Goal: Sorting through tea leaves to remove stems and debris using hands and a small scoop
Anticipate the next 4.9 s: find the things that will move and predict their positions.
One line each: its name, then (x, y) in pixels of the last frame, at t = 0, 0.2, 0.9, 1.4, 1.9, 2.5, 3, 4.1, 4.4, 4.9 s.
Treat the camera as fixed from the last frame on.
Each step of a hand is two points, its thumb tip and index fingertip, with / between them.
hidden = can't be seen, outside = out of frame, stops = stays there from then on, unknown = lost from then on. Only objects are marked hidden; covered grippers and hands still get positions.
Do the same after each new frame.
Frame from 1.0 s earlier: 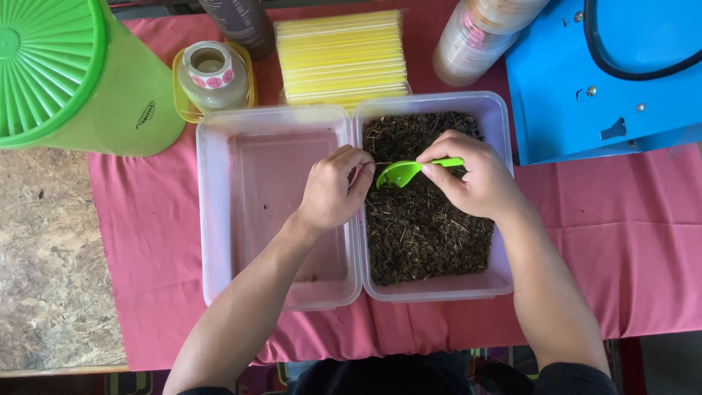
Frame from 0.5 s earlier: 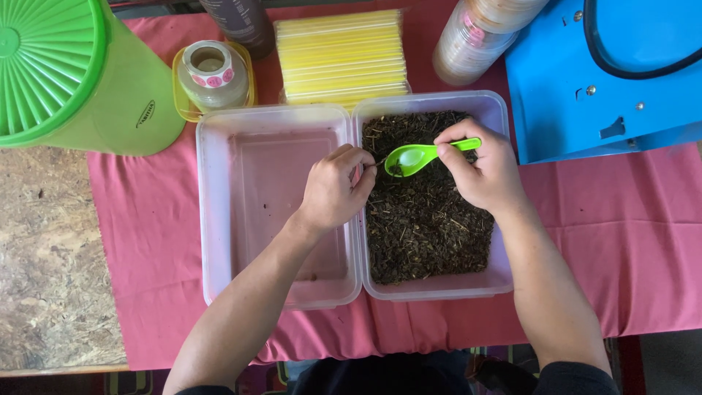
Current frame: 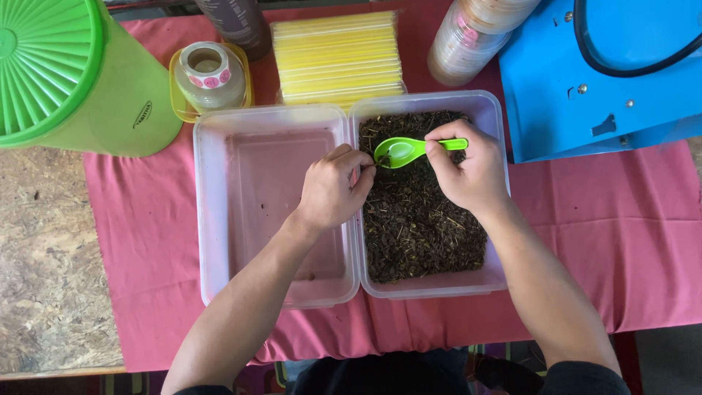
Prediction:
green plastic scoop: (418, 148) (417, 150) (411, 152) (411, 147) (412, 161) (409, 169) (422, 155) (410, 154) (410, 154) (416, 151)
bunch of brown tea stems: (375, 163) (375, 162) (374, 165) (374, 162) (373, 161) (373, 163) (374, 162) (376, 166) (373, 165) (343, 175)
right hand: (426, 139)/(426, 140) (425, 141)/(423, 141) (420, 143)/(418, 143) (420, 150)/(412, 151) (420, 152)/(414, 154) (417, 157)/(414, 160) (429, 146)/(428, 143) (421, 145)/(418, 146) (422, 144)/(418, 145) (429, 141)/(427, 143)

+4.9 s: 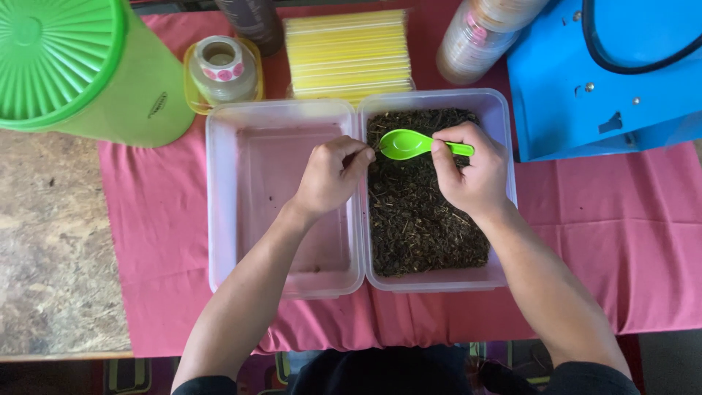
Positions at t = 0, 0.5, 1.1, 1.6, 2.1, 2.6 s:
green plastic scoop: (423, 145) (405, 156) (423, 139) (419, 128) (411, 137) (419, 136)
bunch of brown tea stems: (350, 170) (322, 179) stops
left hand: (368, 153)/(372, 157) (311, 160)/(308, 165) (355, 169)/(359, 153) (361, 154)/(362, 140) (362, 179)/(363, 166) (412, 228)/(396, 229)
right hand: (436, 135)/(434, 137) (415, 154)/(411, 153) (429, 137)/(429, 133) (427, 137)/(421, 123) (420, 144)/(413, 131) (435, 138)/(428, 127)

